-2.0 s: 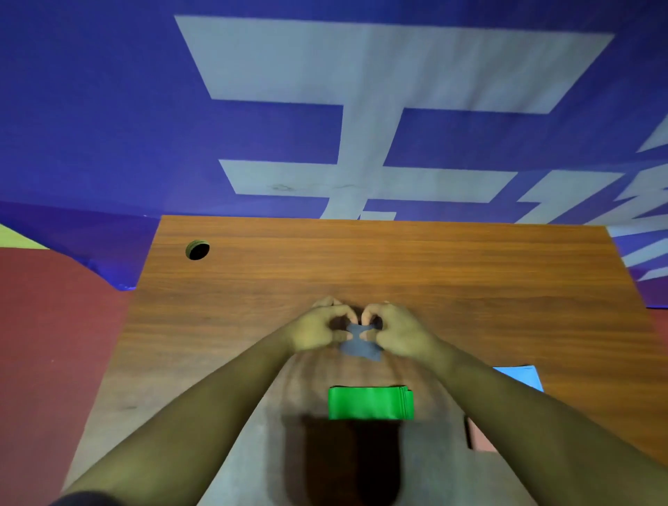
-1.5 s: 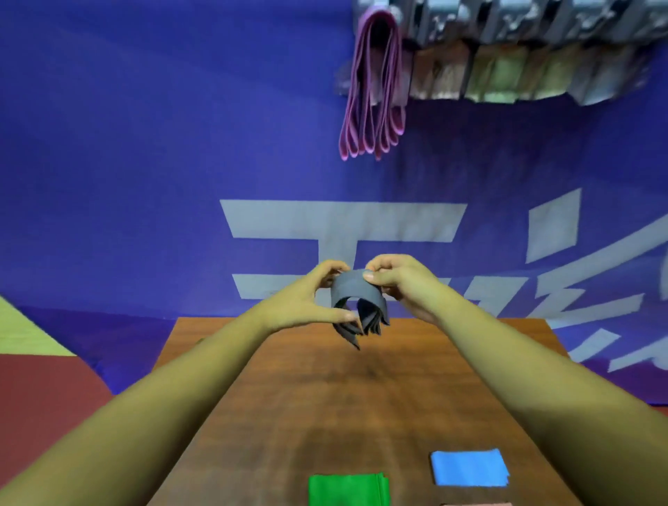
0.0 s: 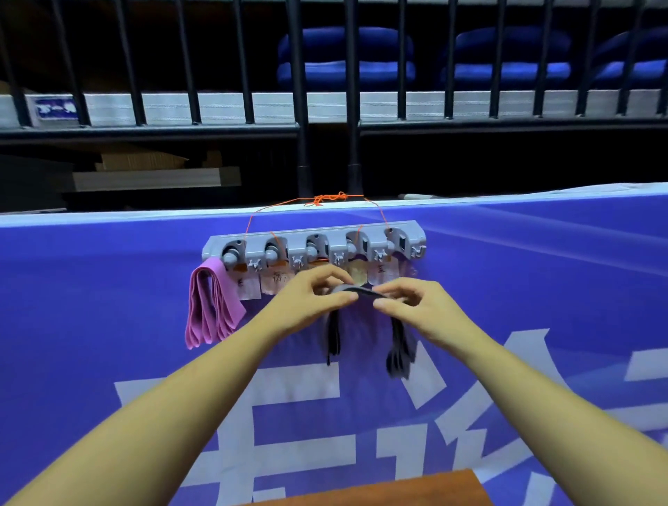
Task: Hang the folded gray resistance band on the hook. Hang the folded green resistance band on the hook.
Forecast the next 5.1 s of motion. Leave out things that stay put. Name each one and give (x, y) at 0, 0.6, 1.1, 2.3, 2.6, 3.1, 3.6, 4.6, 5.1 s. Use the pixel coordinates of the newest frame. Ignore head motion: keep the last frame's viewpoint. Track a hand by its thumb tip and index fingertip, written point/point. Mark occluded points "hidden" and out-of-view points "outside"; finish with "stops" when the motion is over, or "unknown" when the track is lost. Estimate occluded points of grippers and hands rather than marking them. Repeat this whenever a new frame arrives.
gray resistance band bundle: (365, 296) (346, 264) (346, 281) (351, 292) (347, 298) (349, 282) stops
left hand: (358, 296)/(354, 287) (337, 256)/(343, 247) (333, 267)/(338, 247) (331, 264)/(334, 253) (332, 267)/(338, 254) (279, 383)/(283, 383) outside outside outside/(194, 503)
right hand: (375, 303)/(372, 294) (355, 250)/(353, 240) (355, 260)/(349, 247) (355, 257)/(347, 253) (348, 265)/(347, 255) (348, 383)/(359, 373) outside outside (207, 502)/(207, 493)

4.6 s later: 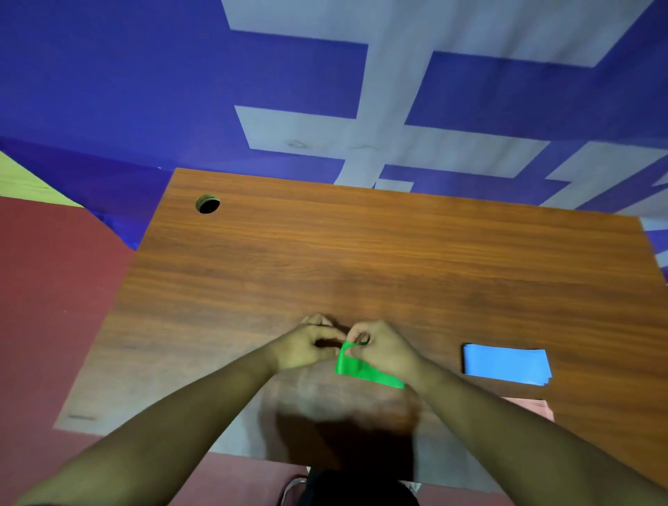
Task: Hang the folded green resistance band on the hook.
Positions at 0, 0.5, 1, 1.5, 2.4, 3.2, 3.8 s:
green resistance band bundle: (363, 369) (452, 183) hidden hidden outside outside outside
left hand: (340, 355)/(353, 330) (450, 157)/(434, 148) unknown
right hand: (347, 352)/(345, 348) (465, 150)/(479, 132) unknown

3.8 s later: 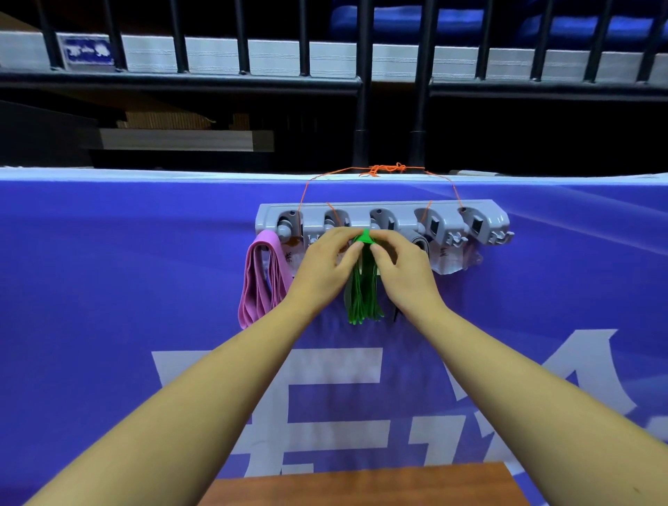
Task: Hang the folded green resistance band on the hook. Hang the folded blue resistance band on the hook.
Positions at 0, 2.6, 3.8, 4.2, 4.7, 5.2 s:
green resistance band bundle: (364, 280) (351, 275) stops
blue resistance band bundle: hidden outside (331, 351) (361, 313) (467, 268) (456, 258)
left hand: (359, 244)/(365, 230) outside (350, 323)/(346, 307) (365, 331)/(364, 302) (489, 254)/(470, 247) (462, 247)/(460, 240)
right hand: (375, 246)/(368, 233) outside (349, 325)/(342, 298) (381, 316)/(372, 300) (506, 249)/(496, 241) (484, 243)/(471, 230)

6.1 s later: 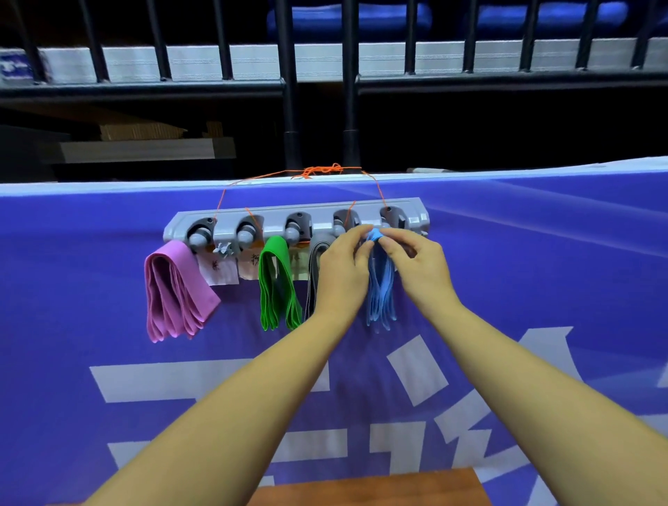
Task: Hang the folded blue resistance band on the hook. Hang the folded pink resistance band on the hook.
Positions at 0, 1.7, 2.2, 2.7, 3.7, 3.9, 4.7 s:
salmon pink resistance band bundle: hidden hidden outside outside (177, 330) (165, 292) (191, 287)

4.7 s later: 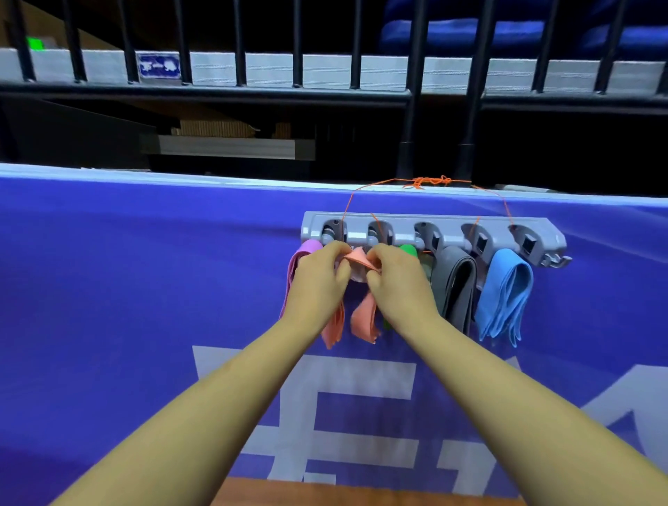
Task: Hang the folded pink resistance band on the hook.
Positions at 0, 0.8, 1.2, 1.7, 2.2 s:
salmon pink resistance band bundle: (357, 287) (353, 299) (354, 296) (352, 299) (356, 303)
left hand: (343, 258)/(352, 249) (348, 268)/(353, 246) (351, 267)/(354, 247) (350, 267)/(354, 245) (302, 192)/(313, 188)
right hand: (376, 271)/(369, 265) (365, 265)/(359, 254) (362, 262)/(358, 253) (377, 269)/(367, 270) (426, 222)/(419, 211)

